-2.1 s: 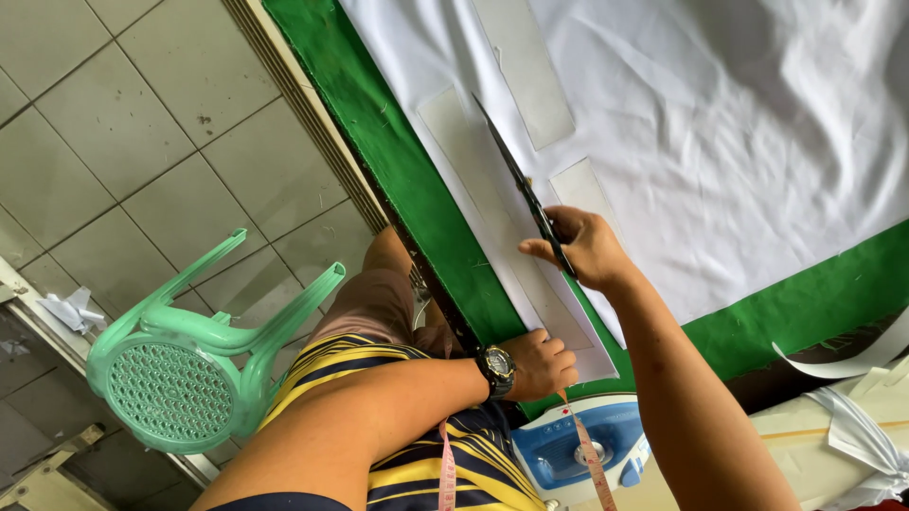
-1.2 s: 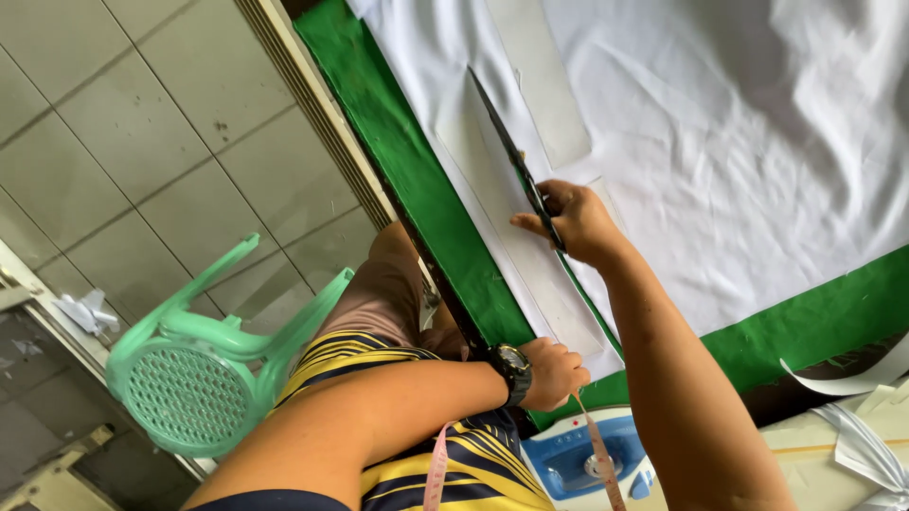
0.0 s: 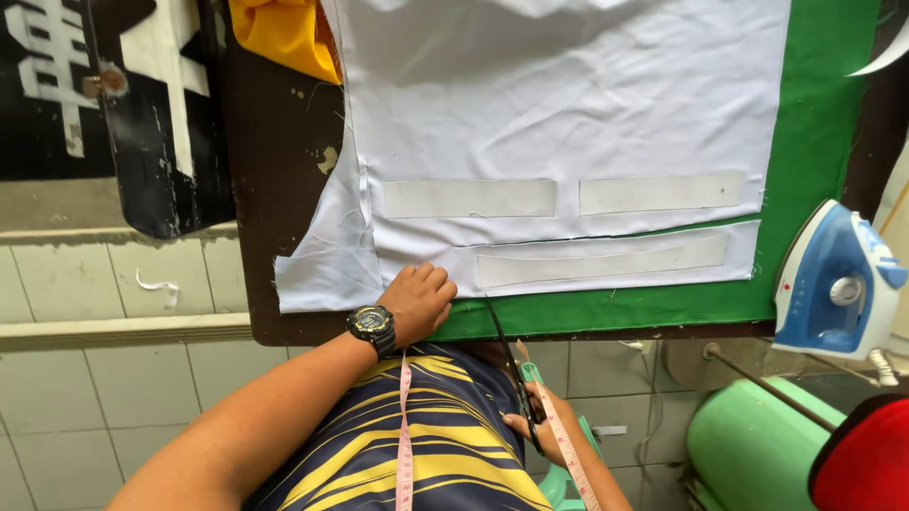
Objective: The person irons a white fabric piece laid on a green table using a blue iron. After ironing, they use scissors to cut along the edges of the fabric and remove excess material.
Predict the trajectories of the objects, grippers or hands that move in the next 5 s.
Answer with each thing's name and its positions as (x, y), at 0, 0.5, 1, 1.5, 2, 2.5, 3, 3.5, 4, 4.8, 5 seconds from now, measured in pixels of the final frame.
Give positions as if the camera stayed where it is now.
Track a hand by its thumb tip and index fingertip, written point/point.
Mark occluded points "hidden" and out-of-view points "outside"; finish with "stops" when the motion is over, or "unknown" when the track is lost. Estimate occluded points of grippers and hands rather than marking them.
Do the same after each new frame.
black tailor's scissors: (511, 365) (476, 341) (470, 320) (471, 317) (626, 388) (754, 317) (795, 288) (767, 313) (657, 286) (614, 242) (616, 240)
long white fabric strip with interfacing: (604, 261) (604, 261) (604, 261) (604, 261) (617, 265) (616, 262) (635, 261) (624, 240) (498, 140) stops
left hand: (448, 304)/(445, 295) (441, 303)/(440, 298) (443, 299)/(438, 299) (444, 299)/(439, 298) (483, 268)/(484, 248) (485, 255)/(479, 248) (502, 276)/(492, 271) (524, 219)/(518, 220) (372, 157)/(368, 163) (409, 159)/(377, 140) (409, 158)/(377, 141)
right hand: (504, 417)/(514, 396) (459, 392)/(472, 365) (444, 369)/(456, 348) (448, 367)/(460, 347) (595, 428)/(610, 418) (734, 370)/(743, 349) (773, 343)/(780, 323) (728, 360)/(734, 348) (634, 333)/(645, 316) (599, 294)/(606, 273) (602, 294)/(611, 273)

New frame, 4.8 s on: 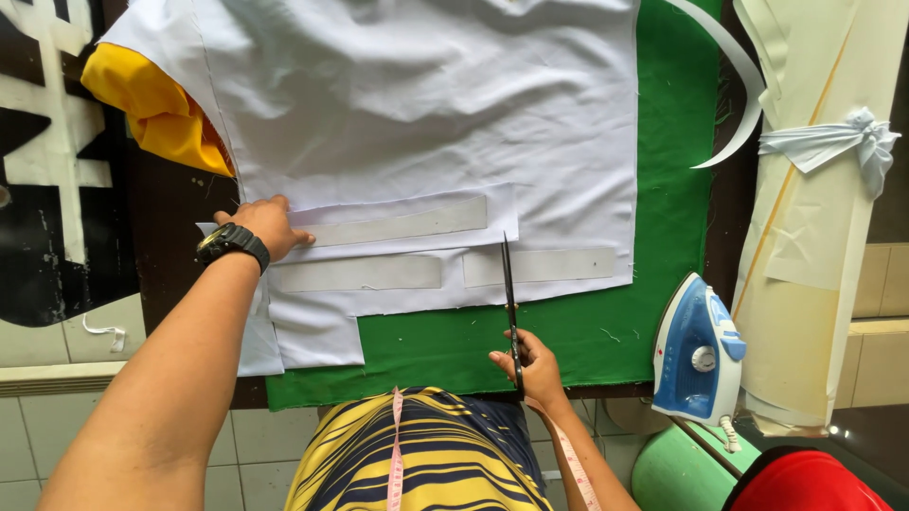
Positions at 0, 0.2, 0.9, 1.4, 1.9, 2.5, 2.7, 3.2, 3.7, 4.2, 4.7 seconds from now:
black tailor's scissors: (511, 307) (514, 305) (506, 287) (505, 273) (506, 260) (598, 321) (592, 335) (542, 347) (518, 360) (521, 350) (517, 349)
long white fabric strip with interfacing: (384, 223) (384, 223) (384, 224) (384, 224) (382, 225) (547, 205) (601, 146) (508, 164) stops
left hand: (313, 234)/(286, 215) (313, 233)/(286, 215) (312, 233)/(288, 213) (312, 234)/(286, 215) (314, 234)/(287, 217) (577, 191)/(573, 180) (654, 135)/(659, 104) (493, 262)/(492, 254) (503, 283)/(494, 277) stops
right hand: (494, 356)/(506, 335) (498, 357)/(511, 335) (489, 331)/(500, 316) (489, 318)/(500, 306) (489, 303)/(501, 291) (565, 353)/(574, 350) (557, 369)/(566, 363) (519, 393)/(530, 376) (502, 410)/(509, 389) (500, 396)/(508, 378) (494, 395)/(505, 377)

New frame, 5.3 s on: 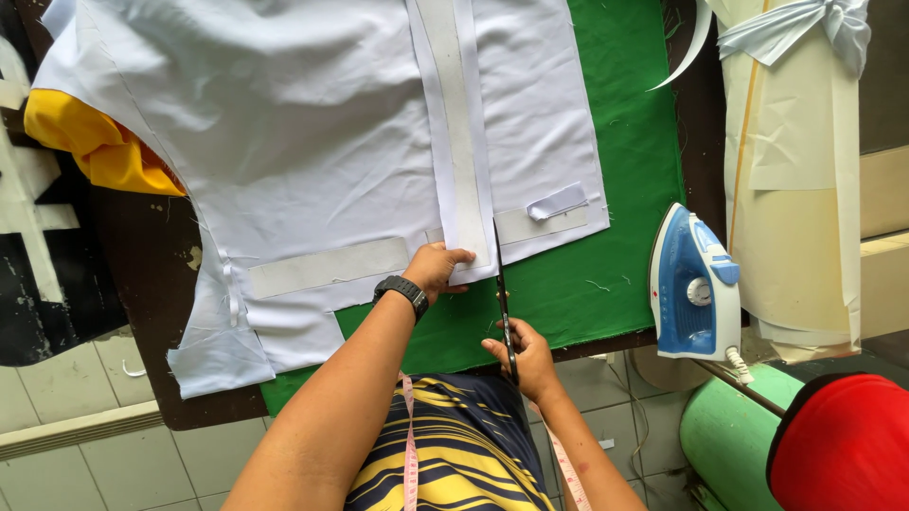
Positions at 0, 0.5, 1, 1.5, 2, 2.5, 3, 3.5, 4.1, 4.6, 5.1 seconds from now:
black tailor's scissors: (503, 295) (503, 294) (502, 289) (500, 287) (499, 285) (499, 283) (497, 276) (497, 266) (497, 244) (497, 252) (496, 239)
long white fabric strip with interfacing: (460, 131) (459, 134) (462, 151) (466, 165) (467, 183) (470, 203) (472, 221) (474, 241) (477, 257) (478, 261) (479, 265)
left hand: (475, 257)/(468, 250) (473, 258)/(468, 250) (475, 276)/(469, 266) (476, 290)/(472, 282) (477, 305)/(472, 297) (477, 325)/(468, 317) (476, 320)/(470, 315) (478, 339)/(468, 332) (478, 353)/(466, 345) (478, 359)/(464, 349) (478, 361)/(462, 356)
right hand: (485, 344)/(496, 326) (487, 340)/(497, 325) (484, 332)/(495, 318) (478, 331)/(489, 315) (476, 329)/(488, 314) (475, 327)/(488, 314) (472, 318)/(485, 305) (472, 308)/(486, 297) (473, 287)/(487, 277) (471, 295)/(486, 283) (471, 280)/(484, 271)

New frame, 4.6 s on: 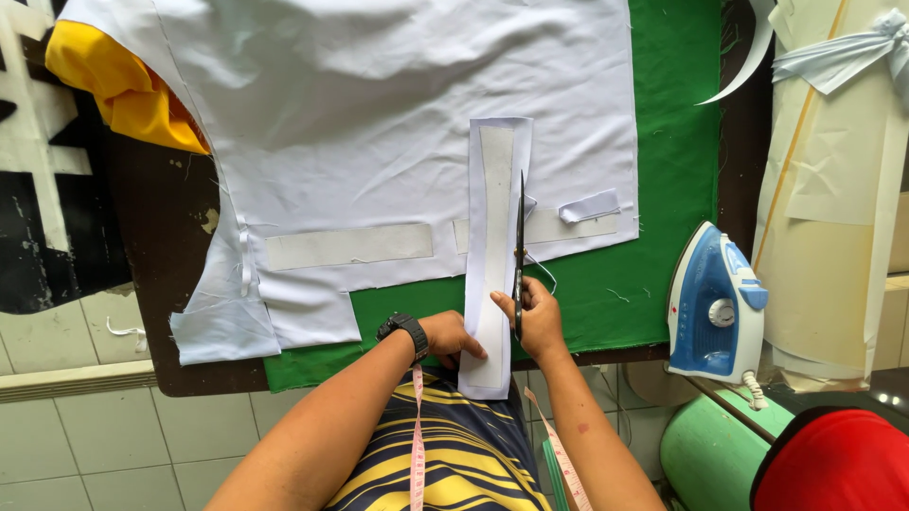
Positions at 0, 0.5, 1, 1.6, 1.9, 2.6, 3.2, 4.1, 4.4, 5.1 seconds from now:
black tailor's scissors: (520, 251) (520, 238) (520, 213) (525, 207) (523, 219) (544, 228) (566, 312) (608, 323) (609, 321) (477, 332)
long white fabric strip with interfacing: (494, 258) (495, 262) (495, 264) (493, 265) (493, 262) (491, 245) (823, 14) (705, 55) stops
small rectangular white fabric scrap: (588, 207) (588, 207) (588, 207) (588, 207) (588, 207) (588, 207) (588, 207) (593, 207) (518, 304) (355, 370)
thin white fabric trimming: (543, 268) (543, 268) (543, 268) (543, 268) (543, 268) (543, 268) (543, 268) (560, 173) (524, 274) (192, 447)
left hand: (488, 357)/(472, 345) (486, 359)/(469, 352) (484, 363)/(465, 355) (492, 345)/(477, 344) (489, 315)/(483, 312) (496, 316)/(495, 311) outside (575, 211)/(581, 206) (495, 304)/(503, 303) (349, 275)/(319, 234)
right hand: (489, 292)/(504, 282) (491, 277)/(504, 270) (494, 252)/(508, 248) (500, 248)/(513, 243) (498, 259)/(512, 253) (517, 262)/(531, 257) (541, 354)/(551, 347) (574, 359)/(583, 352) (578, 359)/(587, 353) (459, 382)/(474, 361)

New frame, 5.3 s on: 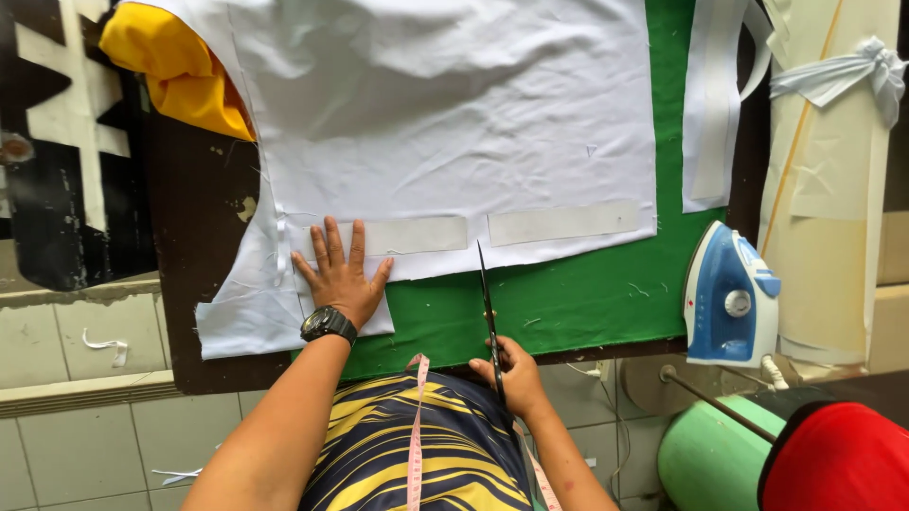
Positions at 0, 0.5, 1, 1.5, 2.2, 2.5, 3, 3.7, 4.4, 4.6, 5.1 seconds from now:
black tailor's scissors: (489, 314) (493, 309) (488, 282) (489, 273) (541, 231) (539, 206) (535, 197) (483, 195) (434, 196) (428, 196) (383, 199)
small rectangular white fabric scrap: (322, 399) (231, 438) stops
left hand: (389, 263)/(358, 223) (393, 264)/(360, 223) (393, 265)/(360, 224) (393, 264)/(361, 224) (434, 258)/(374, 243) (446, 258)/(374, 242) (448, 256)/(374, 239) stops
right hand: (473, 363)/(486, 342) (473, 356)/(486, 341) (470, 328)/(483, 317) (471, 317)/(483, 307) (573, 276)/(566, 251) (584, 238)/(566, 216) (581, 218)/(566, 204) (529, 214)/(515, 200) (479, 216)/(468, 198) (470, 218)/(461, 200) (427, 221)/(420, 203)

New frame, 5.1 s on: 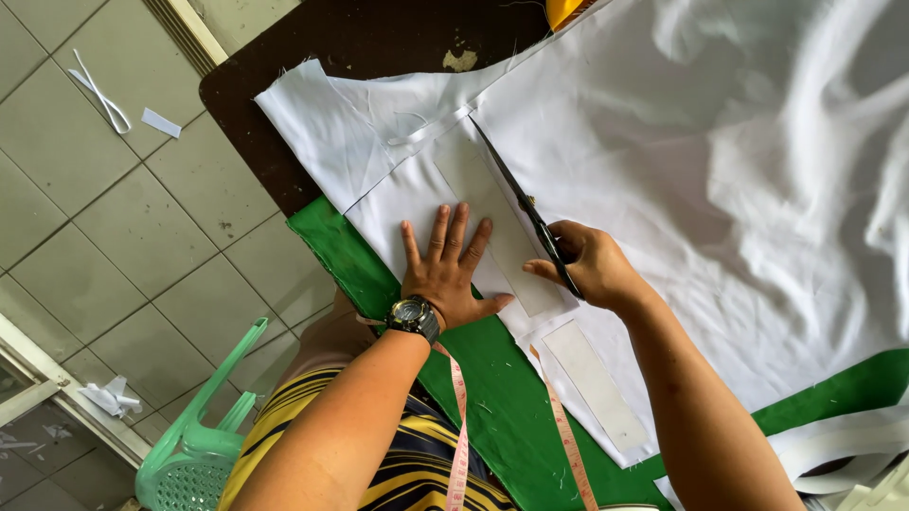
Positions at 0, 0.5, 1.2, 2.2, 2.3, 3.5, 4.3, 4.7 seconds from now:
black tailor's scissors: (527, 204) (526, 199) (577, 407) (550, 369) (550, 369) (530, 336) (511, 296) (503, 276)
left hand: (508, 299)/(488, 220) (509, 299)/(488, 220) (508, 330)/(507, 336) (508, 336)/(506, 336) (514, 345)/(507, 336) (509, 345)/(505, 337) (491, 341)/(495, 309) (477, 304)/(473, 266)
right hand: (529, 268)/(541, 243) (528, 261)/(542, 236) (572, 475)/(585, 449) (552, 436)/(557, 398) (552, 435)/(557, 398) (530, 394)/(537, 367) (513, 355)/(522, 330) (503, 337)/(515, 312)

